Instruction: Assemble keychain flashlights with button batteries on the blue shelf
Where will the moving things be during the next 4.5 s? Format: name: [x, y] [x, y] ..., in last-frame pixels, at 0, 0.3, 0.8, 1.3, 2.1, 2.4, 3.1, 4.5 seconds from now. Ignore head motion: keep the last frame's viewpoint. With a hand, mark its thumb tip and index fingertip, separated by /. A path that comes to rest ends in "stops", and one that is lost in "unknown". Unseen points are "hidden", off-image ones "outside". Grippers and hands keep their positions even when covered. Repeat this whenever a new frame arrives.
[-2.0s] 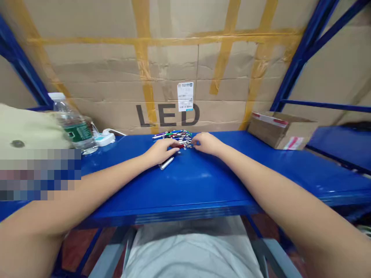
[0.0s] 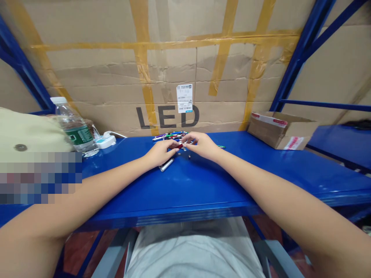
right hand: [185, 144]/[182, 142] [186, 143]/[182, 141] [190, 156]/[188, 157] [190, 153]/[187, 154] [190, 154]/[188, 156] [191, 153]/[190, 155] [184, 145]/[184, 145] [184, 155]/[186, 152]

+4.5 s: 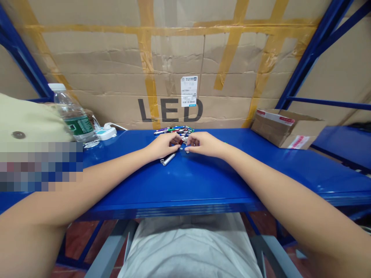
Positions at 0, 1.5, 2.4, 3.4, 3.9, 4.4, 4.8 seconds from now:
red mini flashlight: [178, 142] [174, 134] [179, 141] stops
left hand: [179, 146]/[182, 143] [175, 139]/[176, 134] [179, 145]/[181, 142] [179, 144]/[185, 141] stops
right hand: [187, 149]/[188, 147] [169, 163]/[163, 165] [188, 137]/[186, 136] [189, 139]/[189, 139] [190, 136]/[191, 138] [189, 138]/[193, 145] [188, 141]/[190, 147]

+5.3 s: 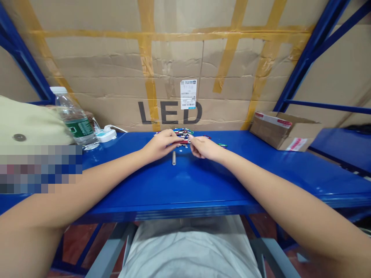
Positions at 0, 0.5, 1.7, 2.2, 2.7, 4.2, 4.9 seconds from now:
red mini flashlight: [182, 142] [181, 142] [180, 140] [181, 142] [184, 140] [198, 140] [199, 129]
left hand: [179, 143]/[184, 140] [179, 143]/[185, 140] [179, 143]/[184, 139] [179, 143]/[184, 140] [180, 141]/[184, 139] [195, 141]/[195, 141] [198, 131]/[198, 130]
right hand: [188, 134]/[192, 148] [189, 140]/[190, 147] [187, 140]/[189, 145] [188, 142]/[190, 148] [190, 140]/[190, 146] [219, 138]/[216, 138] [214, 138]/[212, 140]

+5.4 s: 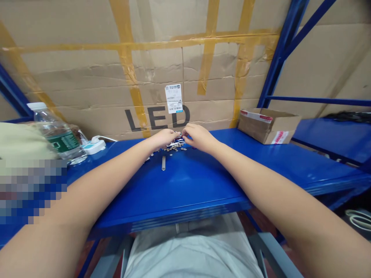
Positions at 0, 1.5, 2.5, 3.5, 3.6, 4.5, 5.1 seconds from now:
red mini flashlight: [177, 136] [177, 139] [176, 139] [176, 134] [176, 134] [165, 140] [165, 140]
left hand: [182, 134]/[174, 140] [181, 140]/[179, 138] [175, 141]/[179, 138] [179, 135]/[178, 135] [179, 134]/[178, 134] [153, 143]/[152, 144] [149, 154]/[148, 153]
right hand: [185, 136]/[183, 137] [185, 140]/[186, 141] [183, 140]/[189, 148] [184, 136]/[185, 142] [184, 136]/[185, 143] [187, 144]/[186, 144] [184, 150]/[181, 152]

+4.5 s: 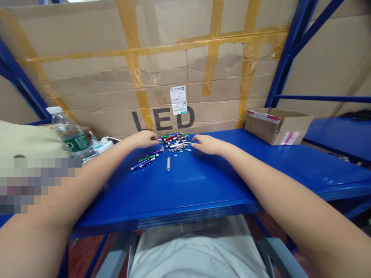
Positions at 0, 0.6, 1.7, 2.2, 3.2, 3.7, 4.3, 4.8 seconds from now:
purple mini flashlight: hidden [154, 152] [173, 148] [170, 150] [172, 146] stops
left hand: [159, 143]/[157, 144] [154, 153]/[154, 153] [175, 153]/[175, 149] [170, 150]/[171, 146] [174, 150]/[174, 147] stops
right hand: [191, 144]/[190, 144] [189, 150]/[186, 152] [178, 147]/[175, 145] [183, 152]/[180, 153] [176, 146]/[176, 148] [183, 151]/[178, 149] [181, 143]/[181, 144] [178, 144]/[176, 146]

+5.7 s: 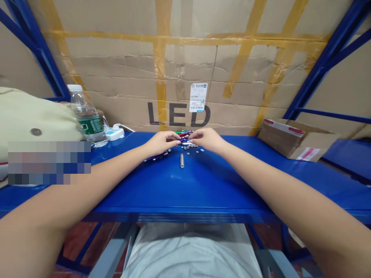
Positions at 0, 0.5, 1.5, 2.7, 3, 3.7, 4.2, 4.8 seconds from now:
purple mini flashlight: [181, 140] [188, 144] [185, 145] [187, 142] [180, 152] [187, 142] [186, 143] [181, 146]
silver keychain end cap: hidden hidden [194, 141] [192, 141] [187, 151] [194, 142] [192, 143] hidden
left hand: [180, 143]/[180, 141] [188, 148]/[191, 145] [191, 141]/[188, 149] [192, 147]/[185, 153] [189, 150]/[174, 157] [186, 145]/[183, 146] [186, 148]/[180, 149] [184, 148]/[180, 148]
right hand: [190, 142]/[188, 141] [193, 146]/[196, 142] [195, 142]/[202, 143] [195, 145]/[198, 149] [194, 152]/[196, 156] [192, 140]/[197, 149] [190, 139]/[194, 150] [228, 156]/[229, 157]

